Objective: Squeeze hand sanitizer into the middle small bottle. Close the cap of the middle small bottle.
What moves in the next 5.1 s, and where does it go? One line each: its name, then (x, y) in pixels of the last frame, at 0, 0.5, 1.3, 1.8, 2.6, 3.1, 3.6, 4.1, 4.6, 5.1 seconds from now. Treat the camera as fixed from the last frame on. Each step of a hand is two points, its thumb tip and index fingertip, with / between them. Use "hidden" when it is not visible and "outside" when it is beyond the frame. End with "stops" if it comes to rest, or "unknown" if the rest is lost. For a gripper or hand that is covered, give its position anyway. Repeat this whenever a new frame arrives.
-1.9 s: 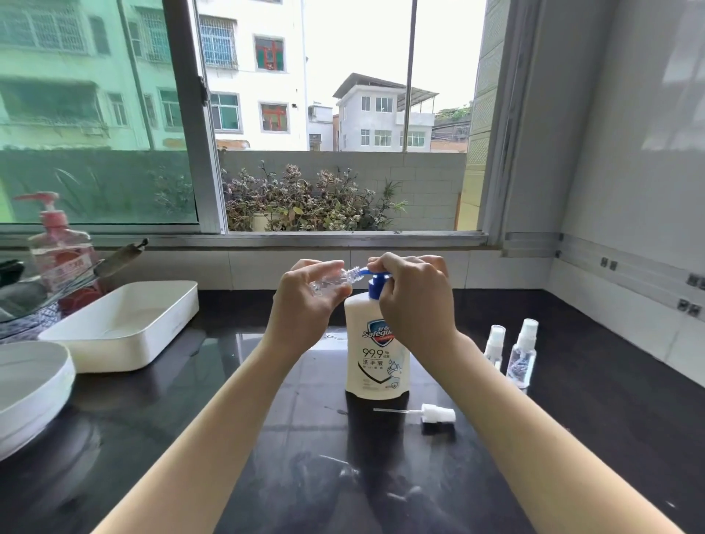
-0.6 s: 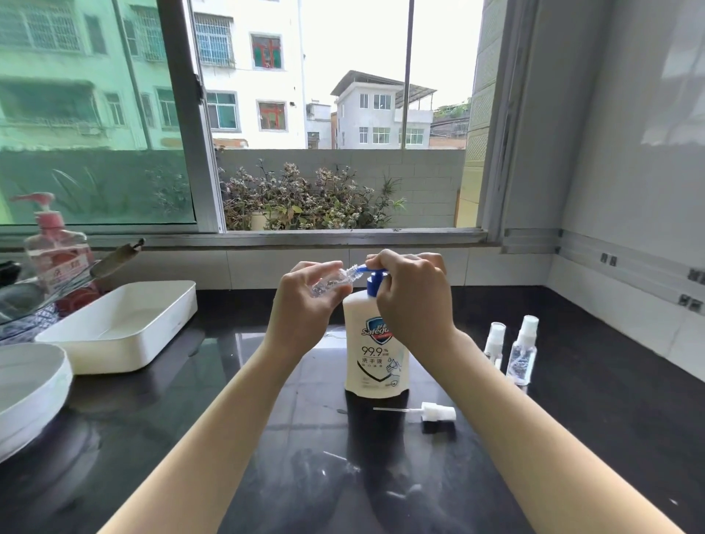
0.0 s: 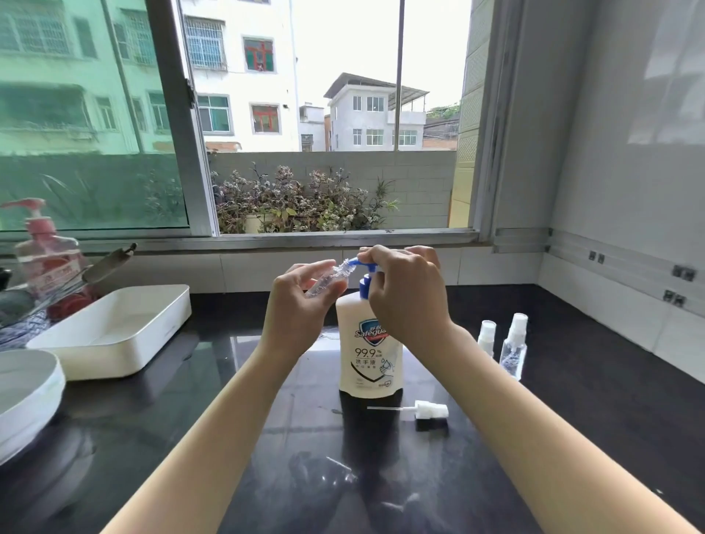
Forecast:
small clear plastic bottle: (327, 281) (333, 293) (350, 403) (364, 413) (369, 420) stops
white spray cap with dip tube: (430, 410) (430, 410) (429, 404) (423, 354) (366, 378) (365, 379) stops
left hand: (345, 276)/(332, 254) (345, 284)/(332, 270) (363, 396)/(351, 376) (373, 415)/(361, 384) (377, 419)/(372, 390) (376, 418)/(373, 385) (379, 419)/(373, 392) stops
right hand: (381, 268)/(364, 259) (392, 288)/(379, 237) (406, 413)/(421, 405) (405, 370)/(405, 351) (368, 388)/(353, 385) (336, 381)/(390, 383) (357, 386)/(385, 377) (362, 389)/(375, 383) (370, 384)/(367, 381) (371, 393)/(364, 384)

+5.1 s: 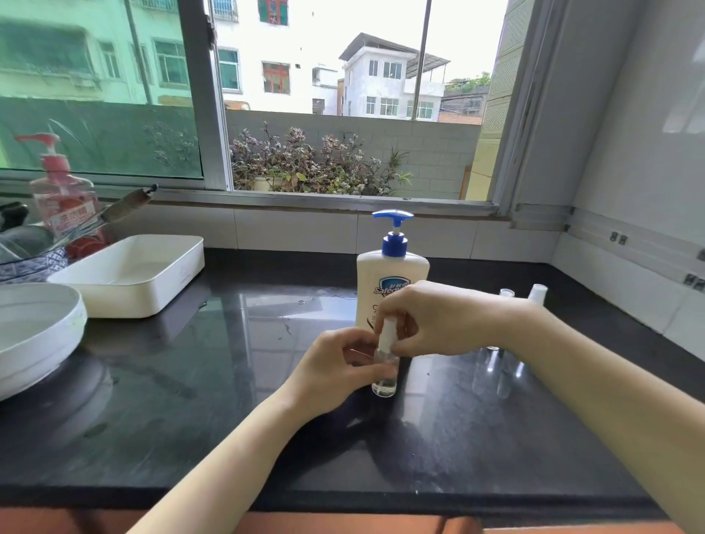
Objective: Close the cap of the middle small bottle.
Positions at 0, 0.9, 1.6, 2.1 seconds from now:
small clear plastic bottle: (386, 373) (386, 373) (502, 325) (522, 344)
white spray cap with dip tube: (388, 335) (390, 330) (517, 290) (533, 310)
left hand: (395, 372)/(390, 346) (395, 373)/(389, 356) (343, 318)/(330, 283) (345, 319)/(327, 282)
right hand: (390, 346)/(383, 337) (375, 337)/(405, 349) (500, 292)/(524, 311) (514, 314)/(537, 331)

